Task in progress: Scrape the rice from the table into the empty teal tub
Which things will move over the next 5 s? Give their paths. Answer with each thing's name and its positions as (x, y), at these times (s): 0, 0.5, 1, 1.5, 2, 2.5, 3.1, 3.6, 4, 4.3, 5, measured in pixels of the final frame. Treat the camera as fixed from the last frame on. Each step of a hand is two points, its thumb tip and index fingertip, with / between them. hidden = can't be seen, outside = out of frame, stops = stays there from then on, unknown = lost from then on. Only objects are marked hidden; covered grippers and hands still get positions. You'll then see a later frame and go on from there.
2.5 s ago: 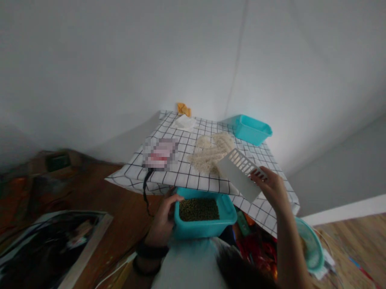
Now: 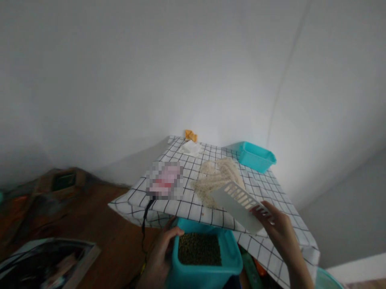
white slotted plastic scraper: (239, 206) (240, 212) (237, 214) (232, 214) (239, 207) (234, 196) (232, 194) (235, 194) (233, 198) (234, 202) (234, 209)
left hand: (181, 243)/(183, 230) (179, 254)/(180, 236) stops
right hand: (254, 212)/(252, 213) (256, 216)/(253, 216) (252, 220)/(251, 222) (244, 217)/(242, 220) (253, 211)/(251, 212) (247, 197)/(245, 198) (242, 194)/(242, 197) (247, 196)/(247, 197) (247, 201)/(247, 203) (249, 205)/(247, 205) (247, 211)/(246, 213)

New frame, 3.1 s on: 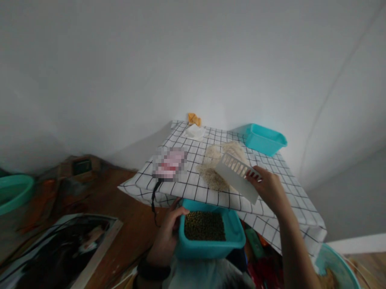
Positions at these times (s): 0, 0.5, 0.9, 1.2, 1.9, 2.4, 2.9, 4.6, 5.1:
white slotted plastic scraper: (238, 176) (241, 176) (239, 180) (240, 184) (240, 190) (246, 192) (240, 197) (229, 186) (231, 169)
right hand: (248, 176)/(248, 179) (254, 178)/(254, 179) (254, 183)/(254, 185) (256, 187)/(254, 187) (254, 193)/(253, 195) (262, 196)/(261, 197) (256, 198)/(254, 202) (249, 194)/(243, 193) (247, 178)/(243, 178)

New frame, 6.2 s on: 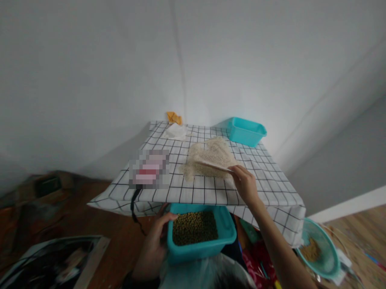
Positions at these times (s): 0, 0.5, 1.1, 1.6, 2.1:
white slotted plastic scraper: (214, 166) (212, 170) (213, 169) (211, 173) (211, 174)
left hand: (176, 225)/(174, 216) (182, 234)/(176, 217) (179, 228)/(176, 215) (181, 232)/(177, 216) (182, 235)/(177, 217)
right hand: (231, 172)/(227, 173) (228, 173)/(225, 176) (227, 173)/(225, 177) (226, 177)/(224, 181) (226, 177)/(224, 181)

